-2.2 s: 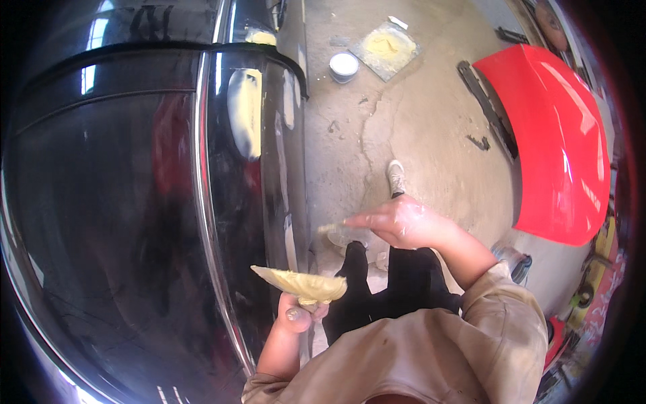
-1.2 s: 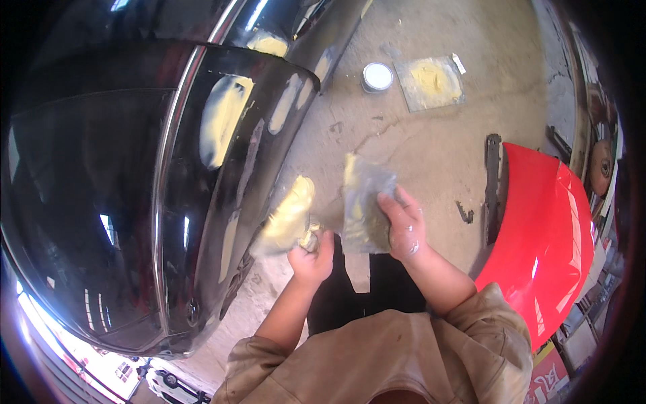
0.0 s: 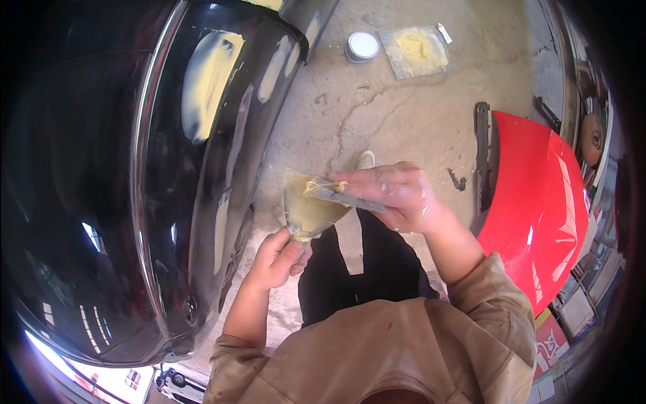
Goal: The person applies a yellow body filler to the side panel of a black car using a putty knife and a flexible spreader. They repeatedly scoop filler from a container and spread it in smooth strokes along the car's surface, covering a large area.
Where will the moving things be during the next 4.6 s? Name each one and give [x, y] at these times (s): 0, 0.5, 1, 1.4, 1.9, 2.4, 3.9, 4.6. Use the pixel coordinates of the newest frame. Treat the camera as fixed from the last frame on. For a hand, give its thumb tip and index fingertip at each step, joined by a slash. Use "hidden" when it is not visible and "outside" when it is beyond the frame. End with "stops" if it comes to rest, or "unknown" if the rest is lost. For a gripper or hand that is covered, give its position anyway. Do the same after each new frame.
wide putty knife with handle: [306, 210] [282, 181] [260, 192] [259, 225] [269, 223] [266, 210] [291, 165] [267, 180]
flat rectangular spreader: [343, 197] [353, 176] [315, 208] [316, 82] [292, 49] [277, 62] [325, 154] [296, 33]
left hand: [295, 241]/[311, 235] [289, 219]/[298, 226] [275, 231]/[286, 227] [266, 253]/[279, 247] [268, 239]/[280, 235] [270, 222]/[279, 210] [293, 187]/[299, 174] [279, 200]/[285, 185]
right hand: [367, 196]/[343, 186] [373, 192]/[355, 168] [344, 218]/[324, 199] [320, 88]/[315, 82] [295, 60]/[295, 48] [282, 79]/[281, 61] [330, 151]/[319, 154] [301, 47]/[299, 34]

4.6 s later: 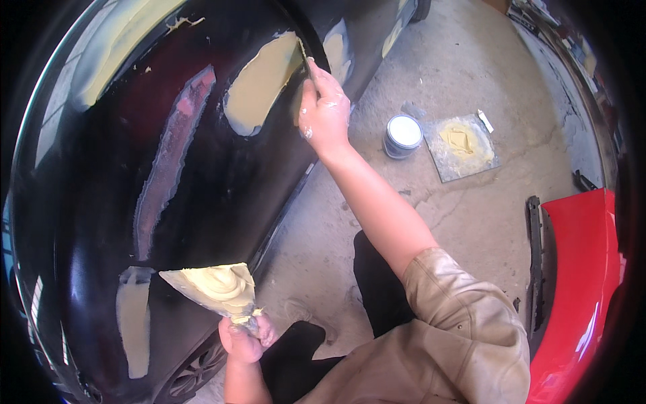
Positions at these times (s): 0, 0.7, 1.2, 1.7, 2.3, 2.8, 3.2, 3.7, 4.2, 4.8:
wide putty knife with handle: [219, 289] [220, 295] [247, 272] [225, 276] [244, 276] [251, 267] [261, 274] [228, 272] [255, 256] [257, 222]
flat rectangular spreader: [306, 61] [263, 127] [281, 182] [312, 120] [258, 80] [245, 142] [323, 271] [306, 248] [323, 278] [303, 253]
left hand: [227, 329]/[253, 308] [227, 333]/[254, 314] [243, 315]/[266, 288] [226, 325]/[259, 302] [239, 321]/[265, 292] [248, 314]/[274, 289] [252, 313]/[278, 291] [234, 312]/[270, 299] [249, 302]/[290, 290] [305, 275]/[285, 254]
right hand: [311, 83]/[311, 63] [277, 152]/[264, 123] [288, 211]/[271, 183] [322, 144]/[306, 117] [278, 103]/[260, 77] [271, 159]/[239, 142] [337, 273]/[309, 275] [329, 257]/[312, 239] [312, 245]/[302, 256] [325, 269]/[294, 263]

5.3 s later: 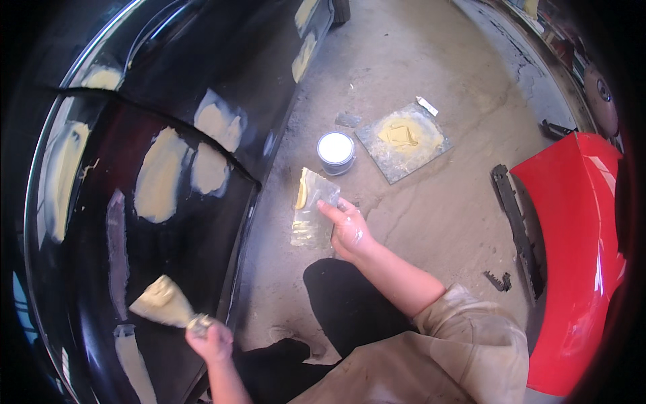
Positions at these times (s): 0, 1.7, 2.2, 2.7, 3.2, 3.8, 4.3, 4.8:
wide putty knife with handle: [167, 305] [204, 314] [204, 313] [206, 277] [210, 269] [257, 217] [228, 231] [218, 215]
flat rectangular spreader: [314, 208] [226, 105] [213, 117] [232, 137] [247, 148] [274, 183] [240, 111] [244, 183]
left hand: [210, 322]/[203, 318] [211, 313]/[190, 306] [241, 310]/[220, 307] [252, 277]/[242, 282] [237, 278]/[246, 272] [260, 240]/[273, 237] [231, 248]/[253, 243] [237, 237]/[251, 228]
right hand: [318, 203]/[312, 197] [232, 124]/[218, 124] [220, 133]/[208, 130] [239, 150]/[227, 149] [252, 160]/[243, 160] [282, 178]/[260, 181] [259, 114]/[237, 114] [264, 200]/[244, 197]

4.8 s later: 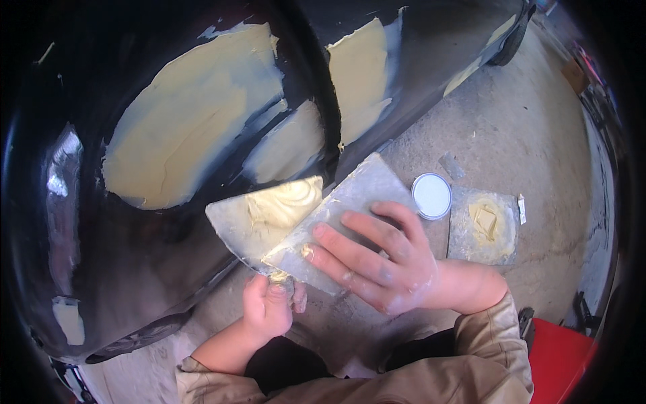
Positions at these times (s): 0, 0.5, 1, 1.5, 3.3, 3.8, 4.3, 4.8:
wide putty knife with handle: [262, 222] [223, 252] [194, 277] [175, 288] [251, 279] [245, 281] [244, 281] [262, 266]
flat rectangular spreader: [341, 224] [436, 64] [385, 71] [376, 122] [368, 96] [365, 118] [363, 134] [385, 160]
left hand: [276, 285]/[298, 268] [234, 302]/[262, 279] [214, 317]/[248, 295] [193, 317]/[233, 293] [252, 316]/[276, 293] [253, 315]/[273, 282] [256, 312]/[273, 286] [264, 297]/[285, 286]
right hand: [354, 271]/[329, 254] [443, 94]/[435, 68] [416, 94]/[387, 71] [381, 140]/[369, 127] [375, 120]/[348, 110] [367, 142]/[347, 132] [361, 154]/[345, 146] [384, 181]/[374, 167]

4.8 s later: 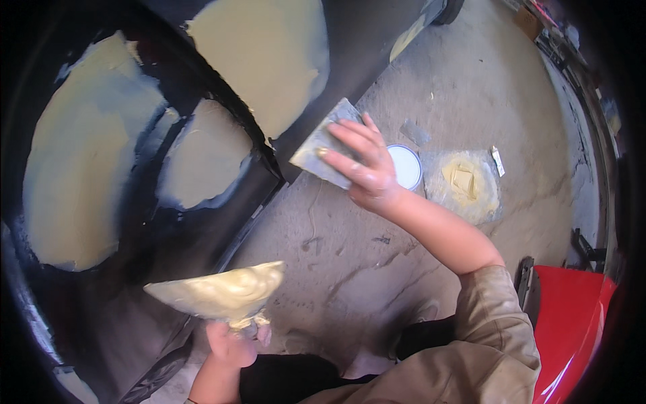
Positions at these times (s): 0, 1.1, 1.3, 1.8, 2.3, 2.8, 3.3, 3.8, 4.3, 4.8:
wide putty knife with handle: [224, 294] [253, 291] [254, 294] [255, 293] [250, 295] [249, 301] [273, 278] [268, 263] [173, 275] [159, 280]
flat rectangular spreader: [331, 144] [296, 76] [301, 89] [300, 95] [291, 128] [293, 158] [372, 208] [384, 177] [337, 229] hidden
black car front door: [308, 35] [308, 35] [308, 35] [308, 35] [308, 35] [308, 35] [308, 35] [308, 35] [308, 35] [326, 1]
left hand: [232, 329]/[256, 308] [246, 336]/[274, 321] [246, 338]/[274, 323] [247, 337]/[273, 322] [243, 337]/[271, 319] [239, 348]/[266, 314] [260, 322]/[283, 314] [265, 319]/[293, 299] [211, 339]/[242, 294] [187, 354]/[230, 300]
right hand: [337, 167]/[318, 156] [345, 90]/[302, 42] [346, 104]/[308, 54] [347, 102]/[307, 57] [339, 147]/[302, 111] [335, 173]/[305, 152] [389, 218]/[382, 190] [390, 195]/[399, 149] [379, 253]/[347, 242] [323, 218]/[324, 206]

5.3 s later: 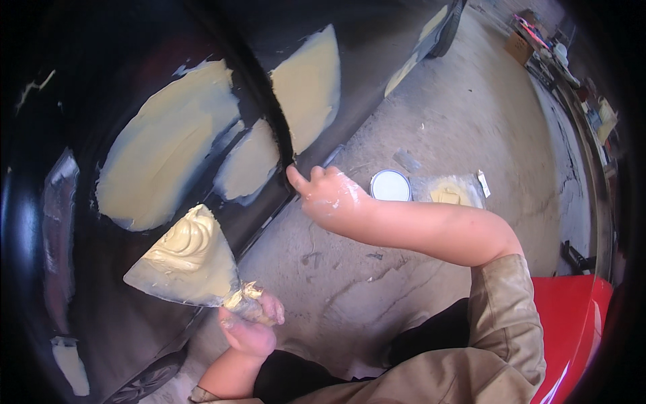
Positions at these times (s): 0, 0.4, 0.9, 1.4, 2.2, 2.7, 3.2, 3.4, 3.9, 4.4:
wide putty knife with handle: [192, 265] [184, 261] [191, 258] [238, 258] [276, 219] [276, 212] [303, 220] [291, 220] [279, 230] [220, 334]
flat rectangular spreader: hidden hidden [421, 215] [442, 254] [541, 283] [527, 277] [439, 203] [383, 225] [350, 241] [257, 164]
black car front door: [328, 56] [336, 64] [398, 110] [478, 145] [555, 184] [552, 175] [532, 147] stops
left hand: [211, 327]/[255, 288] [205, 329]/[250, 287] [207, 322]/[255, 290] [238, 326]/[285, 301] [271, 267]/[300, 261] [277, 261]/[297, 263] [324, 279]/[322, 270] [339, 279]/[328, 261] [321, 291]/[307, 273] [274, 347]/[264, 352]
right hand: [327, 202]/[325, 194] [342, 213]/[339, 205] [387, 240]/[374, 225] [433, 268]/[434, 258] [530, 290]/[532, 264] [530, 286]/[531, 272] [444, 224]/[436, 206] [394, 251]/[380, 234] [376, 264]/[350, 249] [253, 199]/[240, 196]

